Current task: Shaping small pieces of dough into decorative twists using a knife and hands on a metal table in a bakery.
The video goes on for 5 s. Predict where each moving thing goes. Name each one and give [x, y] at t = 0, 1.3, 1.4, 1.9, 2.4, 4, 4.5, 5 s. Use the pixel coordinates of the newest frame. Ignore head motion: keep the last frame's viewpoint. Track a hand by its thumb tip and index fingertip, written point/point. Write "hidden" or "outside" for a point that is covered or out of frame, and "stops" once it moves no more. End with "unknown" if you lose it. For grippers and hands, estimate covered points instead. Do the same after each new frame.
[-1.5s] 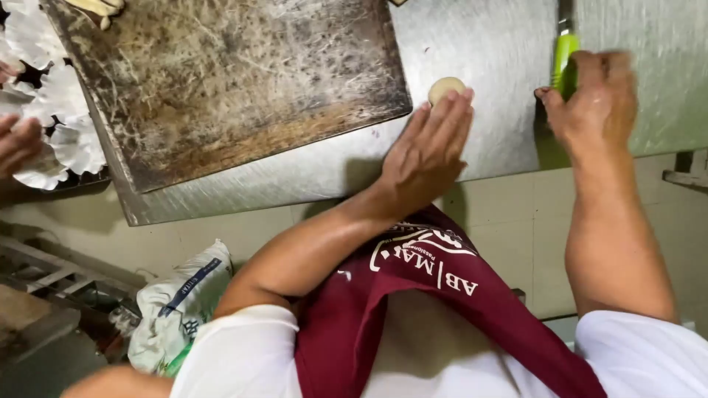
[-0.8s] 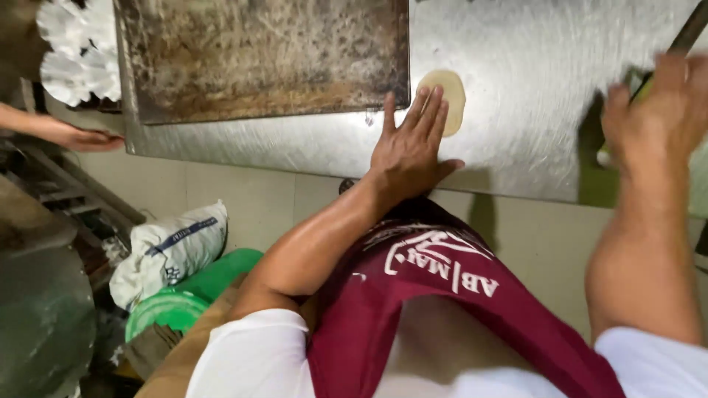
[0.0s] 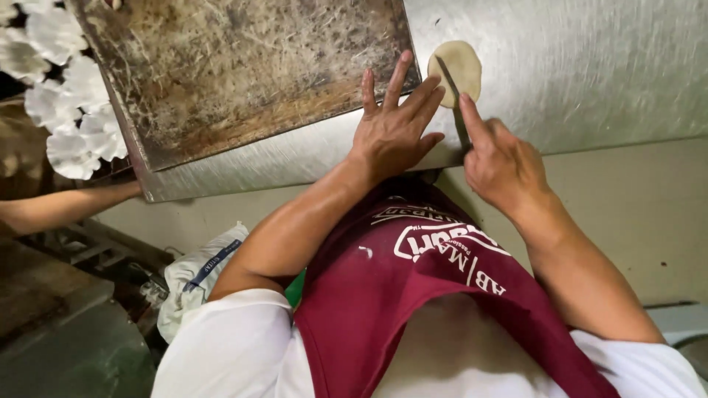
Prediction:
green-handled knife: [465, 135] outside stops
filled dough piece: [455, 73] [454, 41] [451, 44] [453, 82] [464, 92] outside outside hidden
filled dough piece: hidden hidden hidden hidden hidden hidden outside [485, 67]
left hand: [441, 137]/[441, 88] [454, 78]/[428, 65] [450, 98]/[428, 86] [471, 132]/[451, 127] [455, 90]/[442, 54] outside [330, 87]/[308, 49] [519, 117]/[522, 77]
right hand: [477, 148]/[467, 94] [555, 68]/[556, 46] [464, 103]/[476, 69] [476, 119]/[472, 110] [487, 76]/[486, 66] outside outside [482, 39]/[489, 18]

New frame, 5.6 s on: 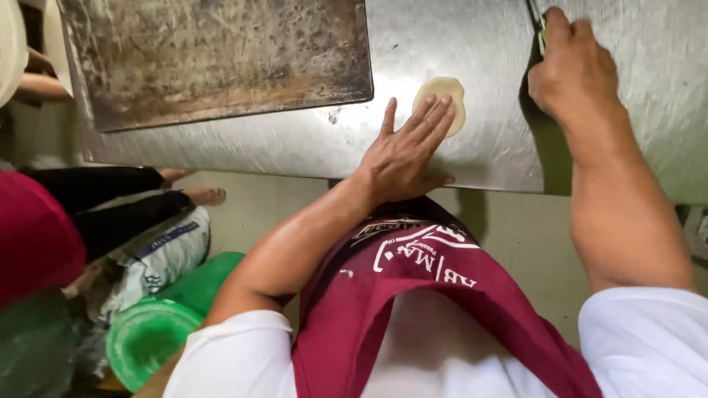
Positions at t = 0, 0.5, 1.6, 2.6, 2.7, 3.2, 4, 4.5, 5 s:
green-handled knife: [543, 35] [437, 156] [539, 74] [557, 15] stops
filled dough piece: [440, 105] [438, 104] [441, 87] [437, 102] [437, 103] [445, 94] outside outside outside
left hand: [449, 174]/[452, 105] [420, 162]/[431, 117] [436, 71]/[413, 47] [420, 117]/[401, 88] [429, 104]/[412, 74] [426, 86]/[436, 56] outside outside outside
right hand: [551, 64]/[554, 13] [450, 174]/[442, 123] [516, 129]/[520, 90] unknown

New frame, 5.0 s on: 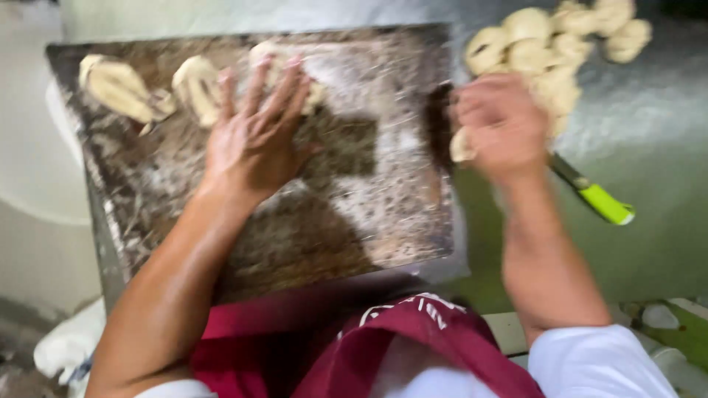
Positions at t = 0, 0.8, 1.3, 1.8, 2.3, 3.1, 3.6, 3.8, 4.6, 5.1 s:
green-handled knife: [586, 189] [586, 189] [586, 189] [586, 189] [593, 215] [546, 289] [564, 285] [586, 247] [592, 203] [592, 203]
filled dough piece: hidden [540, 270] [529, 261] [519, 253] [532, 255] [522, 255] [525, 250] [515, 235] [520, 255] [501, 244]
left hand: [316, 154]/[307, 77] [523, 285]/[539, 265] [532, 290]/[537, 267] [526, 280]/[528, 256] [523, 274]/[522, 242] [508, 278]/[494, 254] [519, 251]/[510, 248] [493, 213]/[490, 210] [517, 277]/[495, 264] [510, 243]/[489, 234]
right hand: [471, 101]/[469, 90] [567, 251]/[545, 250] [470, 251]/[476, 238] [464, 229]/[465, 216] [610, 257]/[605, 207] [571, 318]/[549, 280] [592, 315]/[565, 273] [605, 282]/[588, 243] [522, 274]/[516, 260] [492, 195]/[489, 187]

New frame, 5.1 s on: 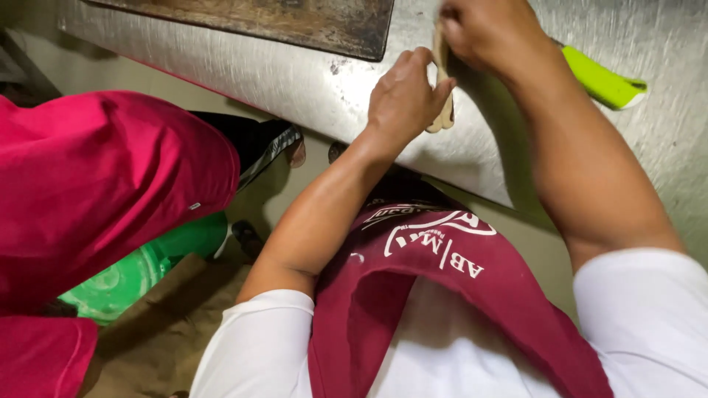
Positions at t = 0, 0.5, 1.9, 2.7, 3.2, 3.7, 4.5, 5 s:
filled dough piece: [442, 83] [441, 103] [420, 108] outside outside outside stops
filled dough piece: hidden hidden hidden hidden hidden outside [494, 23] [471, 76]
left hand: [450, 79]/[433, 68] [420, 99]/[435, 84] [405, 110]/[416, 95] outside outside outside [474, 135]/[483, 89] [484, 133]/[477, 66]
right hand: [453, 24]/[458, 24] [473, 112]/[458, 102] [447, 106]/[433, 102] outside outside outside [427, 43]/[442, 37] [548, 64]/[547, 36]

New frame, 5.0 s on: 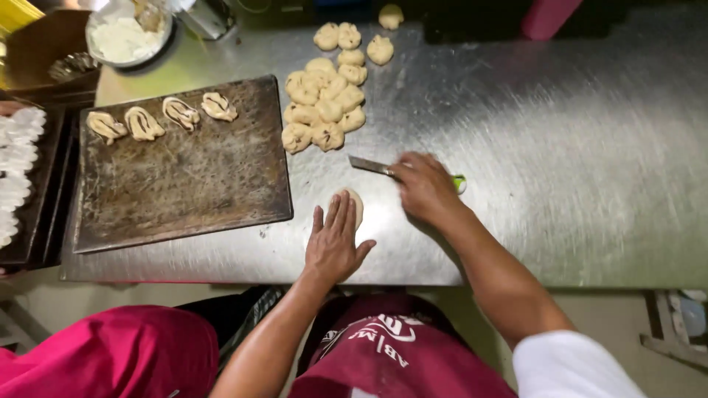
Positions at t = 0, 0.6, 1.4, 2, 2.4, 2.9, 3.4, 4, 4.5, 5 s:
green-handled knife: [407, 174] [371, 245] [373, 281] [416, 243] [425, 177] stops
filled dough piece: [351, 208] [346, 210] [341, 208] [342, 201] [337, 196] [338, 215] [357, 230] [317, 206] [248, 101] [251, 99]
left hand: [376, 240]/[352, 201] [329, 227]/[326, 204] [337, 245]/[332, 224] [328, 178]/[330, 187] [329, 219]/[325, 209] [347, 254]/[330, 245] [353, 231]/[350, 217] [301, 202]/[304, 188] unknown
right hand: [393, 184]/[383, 170] [386, 271]/[375, 236] [375, 311]/[369, 263] [426, 273]/[409, 232] [362, 219]/[360, 204] [358, 232]/[358, 232] [374, 238]/[369, 229] [321, 216]/[321, 197] [260, 113]/[255, 99] [285, 110]/[280, 99]

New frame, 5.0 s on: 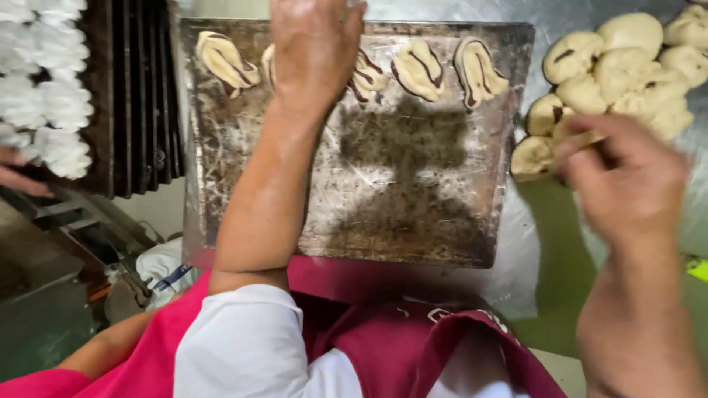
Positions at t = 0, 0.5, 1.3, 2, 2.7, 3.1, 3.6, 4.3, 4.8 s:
green-handled knife: [697, 268] [697, 268] [697, 268] [697, 268] [697, 268] [695, 262] [566, 322] [584, 337] [632, 340]
filled dough piece: [418, 69] [417, 69] [439, 88] [468, 114] hidden hidden hidden hidden hidden
filled dough piece: hidden hidden hidden outside [541, 259] [564, 256] [564, 259] [561, 271] [578, 274]
right hand: [567, 142]/[569, 120] [430, 91]/[435, 88] [550, 128]/[552, 108] outside [524, 224]/[534, 223] [683, 274]/[699, 232] [569, 346]/[585, 311] [582, 369]/[590, 324] [642, 378]/[635, 326]

